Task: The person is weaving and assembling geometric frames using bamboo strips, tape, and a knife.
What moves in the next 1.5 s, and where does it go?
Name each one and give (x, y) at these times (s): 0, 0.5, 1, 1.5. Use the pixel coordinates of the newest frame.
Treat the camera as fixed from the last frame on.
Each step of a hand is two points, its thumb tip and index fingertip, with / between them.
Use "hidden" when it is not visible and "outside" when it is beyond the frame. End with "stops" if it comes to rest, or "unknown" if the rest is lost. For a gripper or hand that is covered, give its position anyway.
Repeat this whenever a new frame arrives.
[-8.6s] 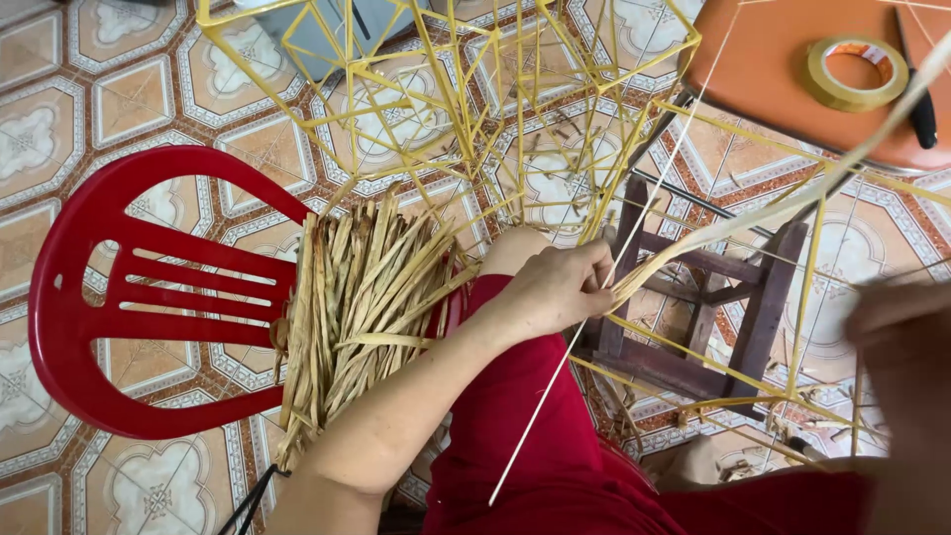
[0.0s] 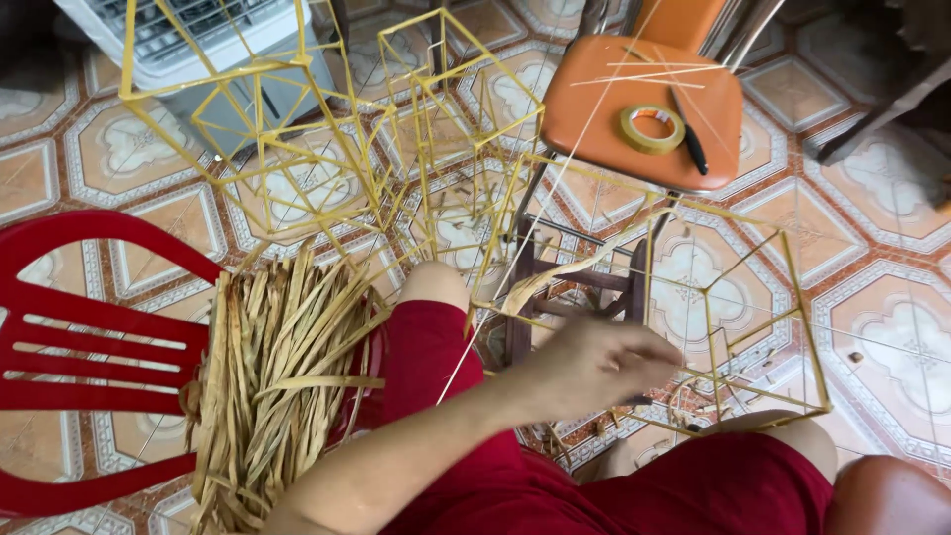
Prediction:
bundle of bamboo sticks: hidden (630, 215) (627, 217) (771, 203)
left hand: (669, 379)/(677, 353) (651, 123)/(655, 174) (643, 68)/(624, 134) (675, 167)/(664, 172)

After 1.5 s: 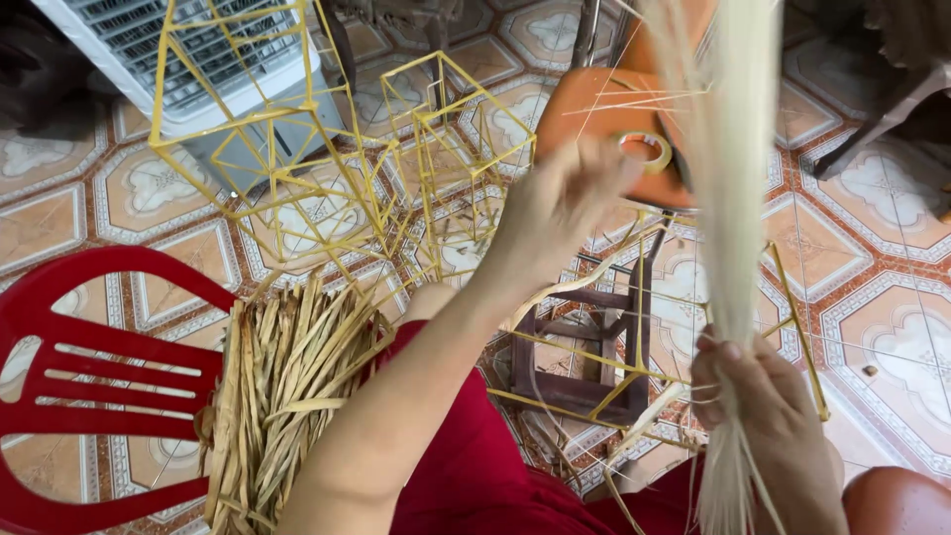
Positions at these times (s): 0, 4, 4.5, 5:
yellow wire box frame: (661, 320) (632, 308) (644, 306) (629, 298)
dried flat fiber strip: (582, 279) (587, 288) (567, 264) (585, 267)
left hand: (637, 196)/(631, 199) (514, 327)/(509, 332) (519, 310)/(514, 313) (518, 311)/(514, 313)

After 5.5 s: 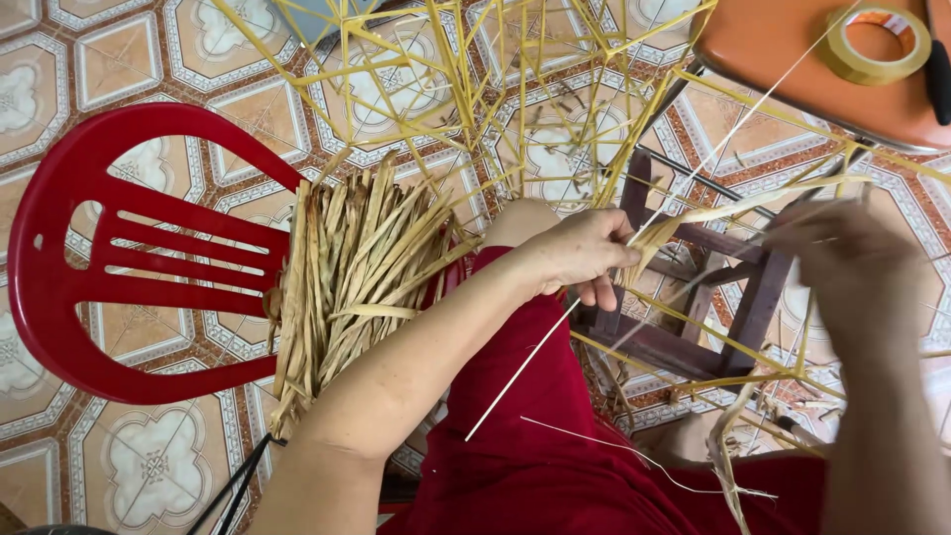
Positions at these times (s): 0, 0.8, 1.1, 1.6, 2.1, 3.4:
yellow wire box frame: (810, 260) (788, 276) (797, 276) (816, 272) (815, 285) (820, 281)
thin bamboo stick: (654, 218) (643, 236) (647, 230) (648, 230) (640, 233) (660, 240)
thin bamboo stick: (743, 248) (658, 263) (661, 252) (661, 244) (669, 251) (651, 255)
left hand: (637, 254)/(632, 254) (643, 253)/(634, 249) (641, 251)/(632, 250) (632, 258)/(620, 249) (625, 273)/(632, 277) (643, 288)/(634, 282)
right hand: (770, 241)/(779, 233) (673, 248)/(673, 251) (664, 249)/(665, 252) (658, 342)/(651, 327) (631, 266)/(638, 240) (695, 362)/(690, 350)

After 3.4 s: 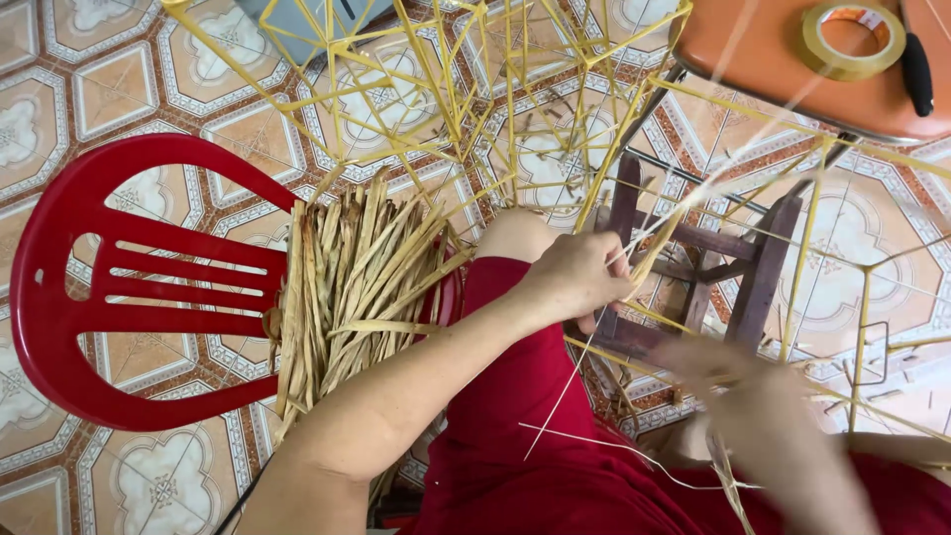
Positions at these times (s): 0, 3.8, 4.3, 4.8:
dried flat fiber strip: (687, 205) (728, 209) (718, 217) (719, 213)
thin bamboo stick: (639, 238) (632, 216) (632, 215) (620, 211)
thin bamboo stick: (632, 253) (652, 230) (656, 229) (648, 227)
left hand: (625, 286)/(617, 281) (644, 272)/(631, 279) stops

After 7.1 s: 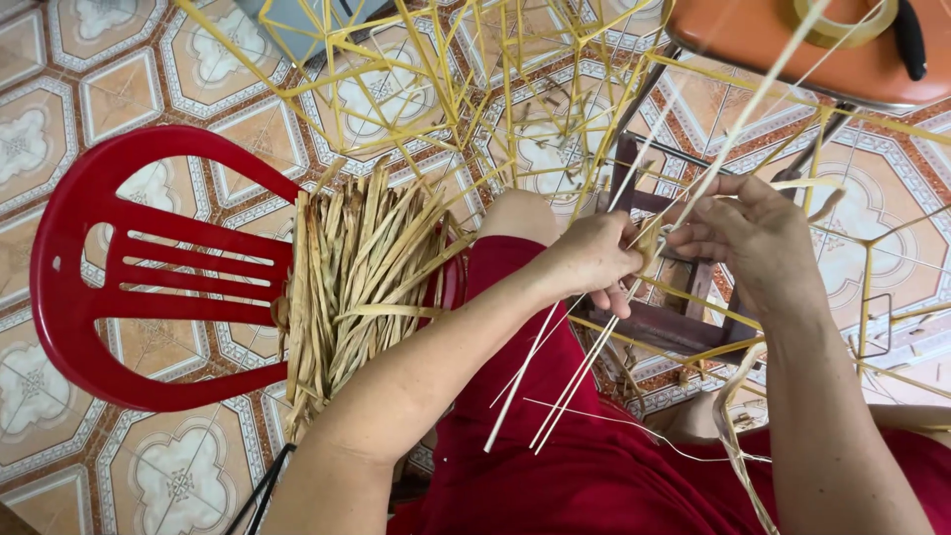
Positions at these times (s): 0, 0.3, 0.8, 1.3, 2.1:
dried flat fiber strip: (713, 201) (733, 219) (744, 194) (662, 309) (743, 224)
thin bamboo stick: (612, 205) (612, 203) (618, 201) (615, 210) (634, 212)
thin bamboo stick: (639, 238) (641, 234) (641, 220) (650, 222) (653, 227)
left hand: (636, 258)/(633, 250) (640, 257)/(632, 248) (627, 257)/(646, 261) (646, 251)/(641, 259) (656, 265)/(640, 290)
right hand: (705, 199)/(707, 191) (681, 329)/(670, 314) (635, 258)/(656, 223) (694, 355)/(685, 334) (656, 330)/(672, 295)

